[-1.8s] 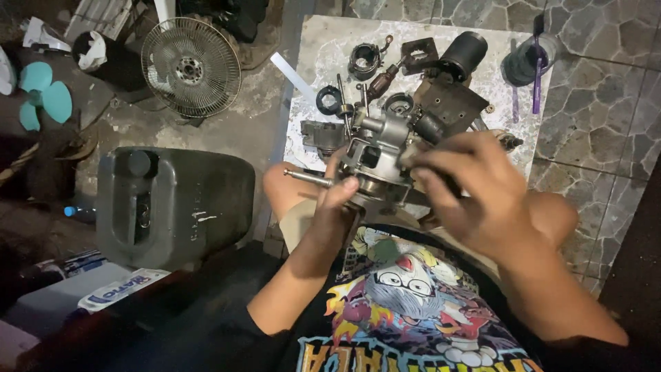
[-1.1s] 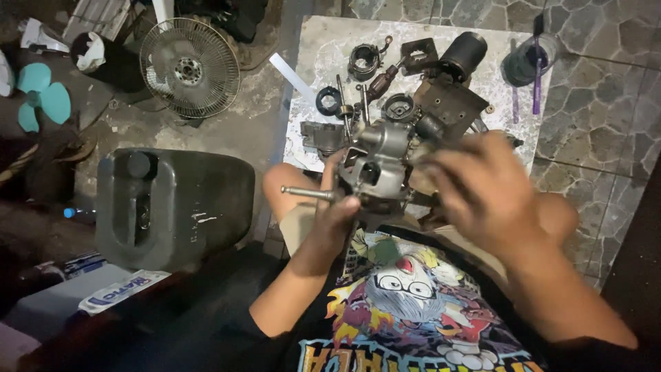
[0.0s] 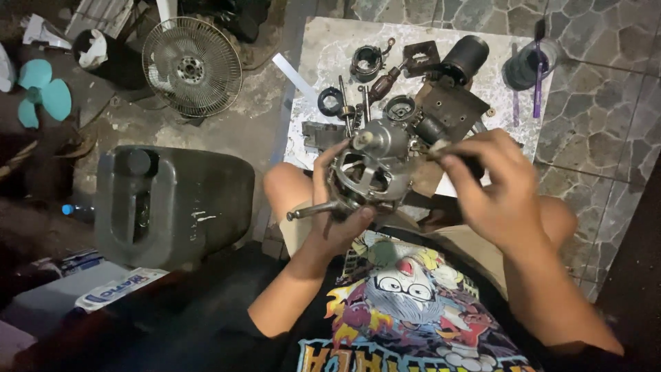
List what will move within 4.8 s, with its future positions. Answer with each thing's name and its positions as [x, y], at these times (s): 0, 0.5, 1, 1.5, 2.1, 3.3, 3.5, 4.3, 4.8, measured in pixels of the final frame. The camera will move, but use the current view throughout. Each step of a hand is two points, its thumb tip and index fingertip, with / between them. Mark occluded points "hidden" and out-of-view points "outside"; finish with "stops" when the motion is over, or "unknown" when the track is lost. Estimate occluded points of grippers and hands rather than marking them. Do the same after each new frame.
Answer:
silver metal fan motor: [372, 176] [373, 173] [382, 170] [365, 164] [372, 165] [366, 162] [371, 163] stops
reddish-brown sandpaper strip: [444, 153] [422, 162] [438, 159] [453, 156] [413, 172] [421, 169] [476, 139] [451, 156] [426, 173]
left hand: [372, 212]/[347, 143] [396, 203]/[350, 143] [403, 206]/[357, 143] [381, 194]/[346, 134] [357, 187]/[349, 144] [347, 186]/[344, 139] [343, 181]/[343, 144] [353, 179]/[355, 145] [354, 181]/[354, 144]
right hand: [445, 162]/[450, 152] [429, 171]/[431, 153] [403, 195]/[397, 175] [461, 170]/[462, 153] [417, 187]/[414, 170] [438, 193]/[434, 170] [473, 169]/[484, 136] [441, 169]/[476, 123] [433, 187]/[443, 173]

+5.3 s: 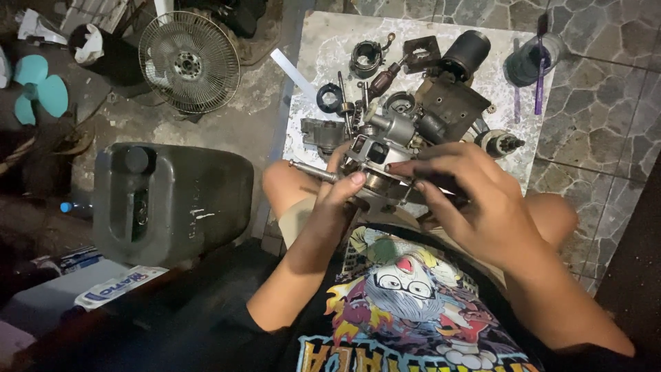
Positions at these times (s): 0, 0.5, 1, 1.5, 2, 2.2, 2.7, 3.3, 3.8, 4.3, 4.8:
silver metal fan motor: [380, 159] [379, 159] [383, 160] [377, 163] [377, 165] [380, 165] [380, 159] [370, 159] [375, 159] [368, 155] [365, 144]
reddish-brown sandpaper strip: [415, 170] [416, 176] [409, 156] [397, 156] [405, 159] [414, 161] [412, 162] [407, 172] [458, 174] [411, 161] [434, 156]
left hand: [357, 182]/[359, 141] [357, 179]/[358, 141] [367, 181]/[363, 141] [362, 180]/[359, 142] [369, 199]/[358, 141] [373, 197]/[362, 141] [355, 171]/[363, 139] [350, 188]/[346, 137] [346, 185]/[357, 136] [321, 154]/[373, 137] [321, 134]/[367, 130]
right hand: [422, 193]/[421, 169] [425, 186]/[432, 165] [427, 173]/[416, 148] [403, 163]/[395, 150] [406, 187]/[411, 159] [414, 185]/[416, 159] [420, 179]/[415, 161] [413, 195]/[410, 167] [460, 183]/[463, 172] [418, 183]/[411, 155] [431, 165]/[427, 146]

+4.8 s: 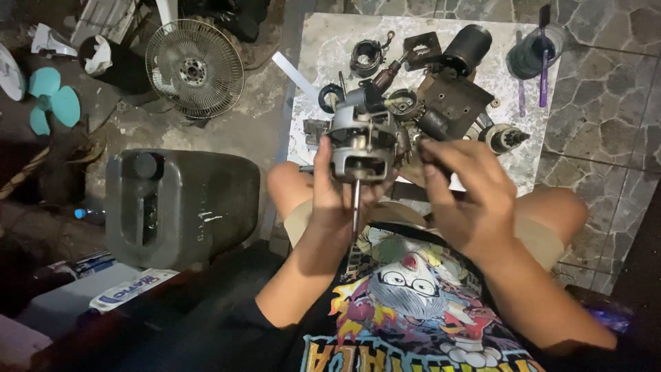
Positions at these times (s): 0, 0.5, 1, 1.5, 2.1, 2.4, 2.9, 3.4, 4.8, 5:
silver metal fan motor: [362, 145] [382, 141] [405, 133] [341, 123] [349, 127] [343, 129] [350, 129] [333, 133] [374, 123] [397, 113]
reddish-brown sandpaper strip: [429, 155] [437, 162] [452, 152] [434, 162] [417, 186] [419, 187] [415, 187] [411, 199] [417, 203] [423, 203]
left hand: [318, 136]/[365, 131] [340, 127]/[380, 143] [339, 153]/[370, 128] [371, 143]/[297, 116] [371, 171]/[313, 106] [365, 179]/[295, 116] [377, 168]/[306, 107] [355, 175]/[306, 117] [369, 193]/[316, 115] [360, 182]/[341, 150]
right hand: [427, 164]/[421, 146] [394, 174]/[418, 126] [438, 166]/[452, 143] [421, 164]/[422, 149] [388, 194]/[401, 175] [385, 189]/[393, 179] [386, 181]/[395, 174] [385, 197]/[390, 188] [424, 169]/[411, 175] [434, 159]/[425, 170]

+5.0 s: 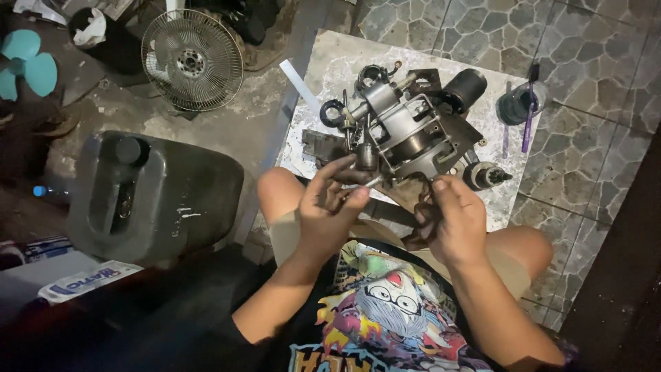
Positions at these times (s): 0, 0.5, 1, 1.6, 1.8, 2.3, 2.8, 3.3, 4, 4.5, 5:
silver metal fan motor: [409, 134] [389, 156] [408, 147] [416, 146] [431, 136] [434, 137] [422, 138] [369, 168] [332, 159] [339, 166] [276, 167]
reddish-brown sandpaper strip: [423, 222] [420, 229] [434, 228] [435, 226] [444, 226] [445, 227] [443, 229] [427, 237] [417, 208] [437, 203] [406, 206]
left hand: [368, 195]/[352, 162] [311, 132]/[297, 121] [390, 187]/[380, 153] [428, 195]/[439, 163] [412, 197]/[408, 168] [413, 194]/[411, 154] [352, 158]/[364, 142] [343, 161]/[358, 157] [292, 154]/[310, 148] [306, 167]/[334, 135] [239, 174]/[268, 125]
right hand: [438, 182]/[429, 191] [427, 195]/[418, 201] [444, 187]/[435, 193] [449, 192]/[438, 196] [459, 188]/[447, 196] [455, 192]/[441, 196] [452, 195]/[438, 197] [415, 196]/[406, 210] [416, 213]/[411, 195] [463, 212]/[463, 185] [399, 202]/[399, 198]

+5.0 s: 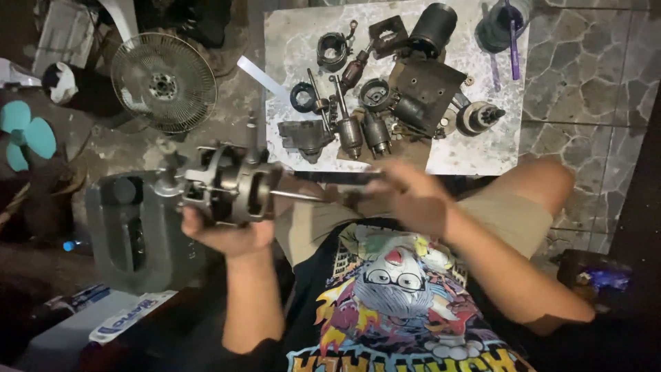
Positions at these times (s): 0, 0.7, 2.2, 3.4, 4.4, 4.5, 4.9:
silver metal fan motor: [225, 186] [285, 206] [323, 165] [321, 173] [315, 173] stops
reddish-brown sandpaper strip: [378, 186] [424, 108] [397, 97] stops
purple toothbrush: [513, 36] [513, 36] [513, 36] [514, 33] [523, 47] [523, 47] [526, 42]
left hand: [185, 205]/[206, 146] [248, 209]/[281, 187] [278, 140]/[339, 153] [282, 164]/[312, 160] [279, 167]/[308, 160] [277, 166]/[307, 161] [279, 170]/[309, 166]
right hand: [367, 185]/[369, 180] [433, 98]/[452, 88] [354, 186]/[348, 184] [511, 58]/[524, 61] [520, 50]/[523, 50] [520, 50]/[523, 49] [525, 50]/[530, 47]

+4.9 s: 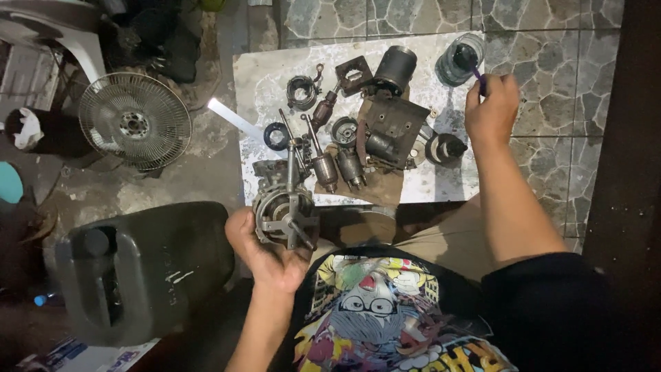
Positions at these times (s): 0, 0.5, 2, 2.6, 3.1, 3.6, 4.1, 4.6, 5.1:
silver metal fan motor: [284, 213] [298, 190] [318, 201] [328, 202] [333, 201] [315, 191] [294, 204] [293, 208] [292, 212]
purple toothbrush: [478, 76] [531, 53] [436, 218] [427, 221] [464, 209] [501, 92] [456, 71] [452, 64] [443, 63]
left hand: [246, 217]/[279, 206] [257, 195]/[296, 170] [271, 201]/[316, 183] [277, 202]/[319, 187] [286, 198]/[330, 183] [275, 196]/[323, 175] [256, 202]/[294, 197] [252, 207]/[301, 200] [252, 211]/[300, 204]
right hand: [478, 85]/[481, 83] [571, 84]/[574, 84] [506, 240]/[510, 224] [492, 233]/[498, 220] [535, 231]/[532, 213] [519, 138]/[505, 131] [435, 96]/[446, 84] [433, 94]/[443, 84] [442, 86]/[449, 82]

